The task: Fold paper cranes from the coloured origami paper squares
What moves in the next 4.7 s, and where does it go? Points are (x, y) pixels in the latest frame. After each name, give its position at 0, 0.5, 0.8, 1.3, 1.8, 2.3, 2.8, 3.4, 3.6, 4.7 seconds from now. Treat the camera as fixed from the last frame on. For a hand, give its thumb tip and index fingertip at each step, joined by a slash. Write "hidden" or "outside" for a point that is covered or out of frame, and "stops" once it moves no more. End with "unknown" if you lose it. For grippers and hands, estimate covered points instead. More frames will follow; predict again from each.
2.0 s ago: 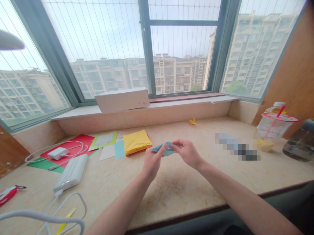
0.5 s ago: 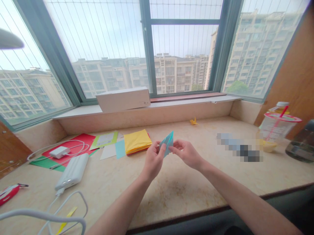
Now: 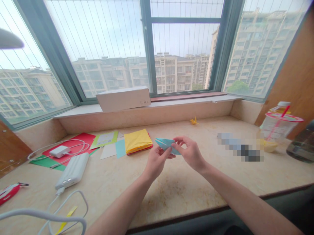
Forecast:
left hand: (174, 149)/(174, 148) (171, 145)/(173, 146) (169, 144)/(172, 146) (169, 144)/(170, 146) (170, 146)/(171, 148) (169, 144)/(162, 146) (168, 146)/(169, 142) (169, 147)/(170, 143) (171, 148)/(171, 143) (172, 146)/(173, 145)
right hand: (173, 144)/(173, 142) (173, 146)/(170, 145) (171, 147)/(168, 145) (173, 148)/(167, 145) (172, 147)/(170, 140) (172, 149)/(170, 148) (173, 150)/(167, 146) (173, 147)/(171, 147) (173, 146)/(172, 146) (173, 144)/(172, 141)

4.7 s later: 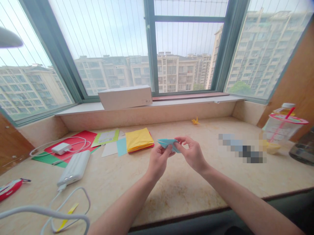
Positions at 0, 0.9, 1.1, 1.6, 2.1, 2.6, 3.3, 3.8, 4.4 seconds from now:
light blue folded origami paper: (169, 144) (169, 145) (168, 144) (169, 145) (168, 144) (168, 143) (168, 140) (170, 141) (175, 141)
right hand: (175, 143)/(174, 140) (174, 145)/(172, 142) (174, 145)/(173, 144) (175, 145)/(174, 145) (175, 147)/(172, 144) (172, 151)/(169, 146) (176, 146)/(173, 145) (178, 145)/(175, 143) (176, 143)/(173, 143)

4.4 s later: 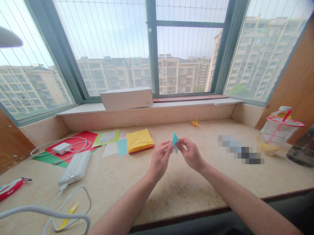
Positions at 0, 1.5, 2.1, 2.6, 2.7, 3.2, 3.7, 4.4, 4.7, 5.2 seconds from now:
left hand: (174, 147)/(177, 146) (172, 148)/(171, 148) (174, 149)/(172, 148) (170, 145)/(165, 141) (169, 145)/(166, 142) (171, 145)/(172, 146) (173, 146)/(171, 145) (171, 145)/(170, 143) (171, 145)/(171, 144) (172, 145)/(167, 140)

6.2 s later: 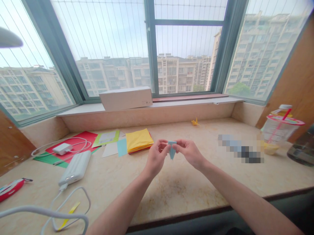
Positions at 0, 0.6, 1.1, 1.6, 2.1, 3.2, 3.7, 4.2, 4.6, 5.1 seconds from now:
right hand: (173, 146)/(171, 145) (173, 146)/(172, 140) (173, 147)/(172, 145) (172, 146)/(173, 138) (175, 145)/(172, 141) (174, 146)/(171, 143) (174, 145)/(174, 144) (174, 145)/(175, 145) (173, 146)/(172, 139) (174, 144)/(172, 141)

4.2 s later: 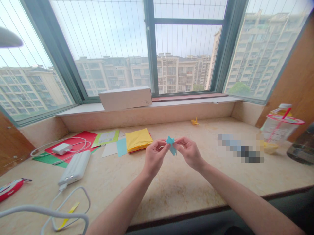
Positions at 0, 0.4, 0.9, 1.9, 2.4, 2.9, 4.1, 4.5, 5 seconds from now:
left hand: (171, 145)/(168, 146) (171, 145)/(167, 143) (173, 146)/(171, 147) (169, 144)/(167, 137) (168, 143)/(171, 143) (170, 144)/(165, 135) (171, 144)/(170, 147) stops
right hand: (174, 145)/(175, 145) (173, 145)/(172, 139) (173, 144)/(172, 141) (174, 145)/(173, 137) (176, 144)/(172, 145) (173, 145)/(173, 140) (172, 147)/(169, 140) (172, 146)/(168, 139) (171, 147)/(166, 144)

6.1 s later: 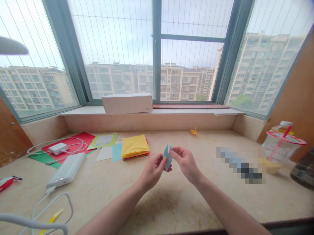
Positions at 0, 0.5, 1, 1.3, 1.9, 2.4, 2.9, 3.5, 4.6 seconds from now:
left hand: (169, 158)/(170, 162) (169, 160)/(167, 160) (167, 159)/(167, 152) (166, 157)/(166, 150) (168, 159)/(169, 153) (168, 159)/(168, 152) (166, 156)/(166, 151) (168, 160)/(170, 154) (167, 158)/(166, 154)
right hand: (169, 152)/(169, 152) (171, 153)/(172, 149) (171, 153)/(171, 148) (173, 150)/(172, 145) (172, 153)/(171, 148) (172, 153)/(171, 146) (172, 154)/(169, 147) (171, 155)/(168, 152) (169, 157)/(167, 155)

